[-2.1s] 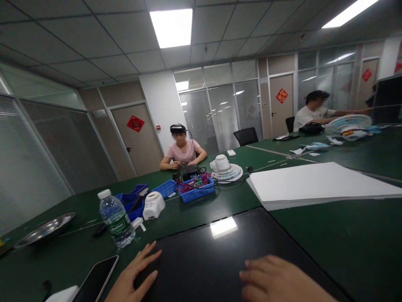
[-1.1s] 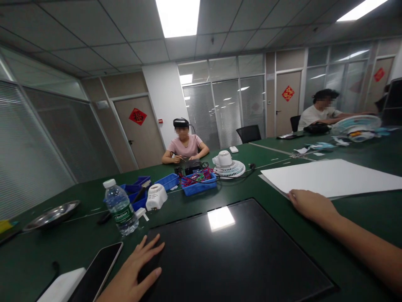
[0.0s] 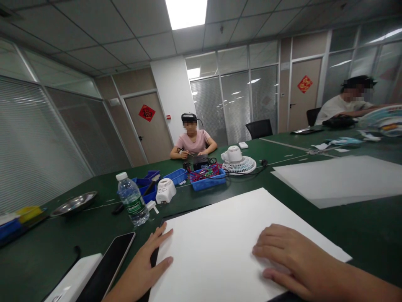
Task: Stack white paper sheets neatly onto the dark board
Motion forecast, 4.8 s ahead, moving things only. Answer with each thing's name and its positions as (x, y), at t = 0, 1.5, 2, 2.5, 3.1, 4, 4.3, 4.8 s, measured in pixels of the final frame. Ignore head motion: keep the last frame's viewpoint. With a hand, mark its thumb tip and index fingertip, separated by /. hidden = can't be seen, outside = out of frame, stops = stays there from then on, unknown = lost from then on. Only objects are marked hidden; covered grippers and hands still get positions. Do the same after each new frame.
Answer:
translucent white sheet: (336, 179) (304, 199) (253, 233) (250, 231) (245, 233) (233, 243) (235, 249) (235, 249)
translucent white sheet: hidden (342, 176) (342, 176) (342, 176) (342, 176) (342, 176) (351, 178) (355, 180)
left hand: (170, 254)/(172, 231) (166, 251)/(169, 233) (166, 249)/(169, 231) (168, 247)/(168, 229) (172, 256)/(172, 229) (168, 249)/(170, 230) (169, 264)/(173, 234) (170, 271)/(174, 236)
right hand: (266, 275)/(256, 263) (281, 224)/(273, 219) (265, 270)/(257, 250) outside/(247, 253) (260, 295)/(239, 262) (265, 284)/(245, 262) (301, 192)/(305, 184) (303, 190)/(303, 184)

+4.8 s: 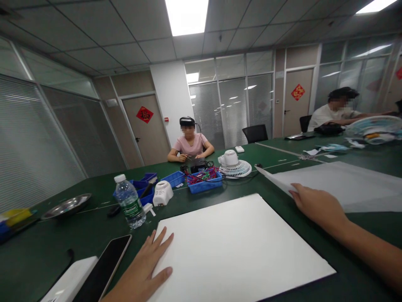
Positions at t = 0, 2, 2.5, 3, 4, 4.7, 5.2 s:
translucent white sheet: (336, 185) (239, 230) (230, 246) (230, 244) (227, 235) (227, 235) hidden
translucent white sheet: hidden (331, 182) (331, 182) (331, 182) (331, 182) (299, 200) (265, 213)
left hand: (169, 269)/(173, 236) (158, 235)/(160, 228) (167, 243)/(163, 227) (169, 247)/(167, 228) (164, 238)/(163, 230) (163, 242)/(163, 228) (164, 243)/(163, 228)
right hand: (293, 193)/(294, 187) (253, 277)/(241, 264) unknown

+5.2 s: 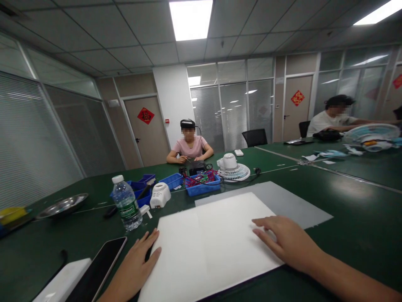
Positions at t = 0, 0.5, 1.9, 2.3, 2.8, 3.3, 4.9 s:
translucent white sheet: (261, 218) (225, 240) (222, 242) (224, 243) (218, 242) (216, 234) hidden
left hand: (159, 247)/(159, 232) (158, 247)/(159, 233) (158, 246)/(160, 231) (161, 246)/(160, 231) (158, 245)/(160, 232) (161, 255)/(163, 232) (155, 247)/(157, 232)
right hand: (258, 231)/(254, 223) (251, 264)/(244, 242) (249, 287)/(232, 264) (251, 294)/(231, 263) (252, 284)/(236, 269) (275, 277)/(248, 257) unknown

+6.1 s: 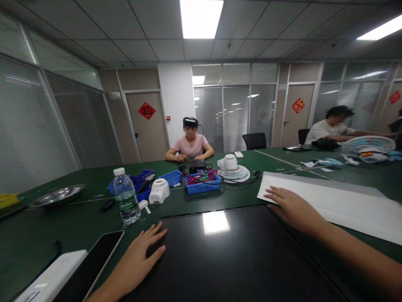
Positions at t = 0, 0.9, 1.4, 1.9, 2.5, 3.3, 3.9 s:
translucent white sheet: hidden hidden hidden hidden hidden (322, 198) (332, 200)
translucent white sheet: hidden hidden (330, 198) (337, 200) (347, 202) (227, 251) (225, 253)
translucent white sheet: (333, 203) (318, 207) (226, 254) (229, 251) (229, 251) hidden hidden
left hand: (164, 245)/(168, 229) (158, 242)/(160, 231) (158, 244)/(158, 229) (157, 249)/(166, 230) (164, 243)/(164, 227) (162, 244)/(160, 227) (154, 241)/(159, 228)
right hand: (274, 212)/(267, 202) (287, 207)/(283, 204) (244, 274)/(235, 253) (282, 203)/(279, 194) (297, 199)/(298, 199) (252, 275)/(239, 250) (289, 205)/(289, 195)

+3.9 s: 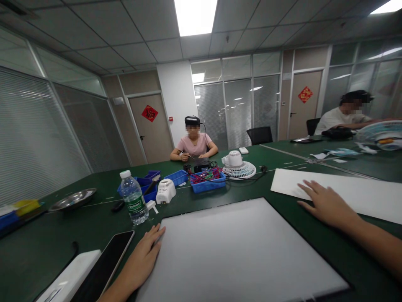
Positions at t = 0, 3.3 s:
translucent white sheet: (345, 193) (151, 289)

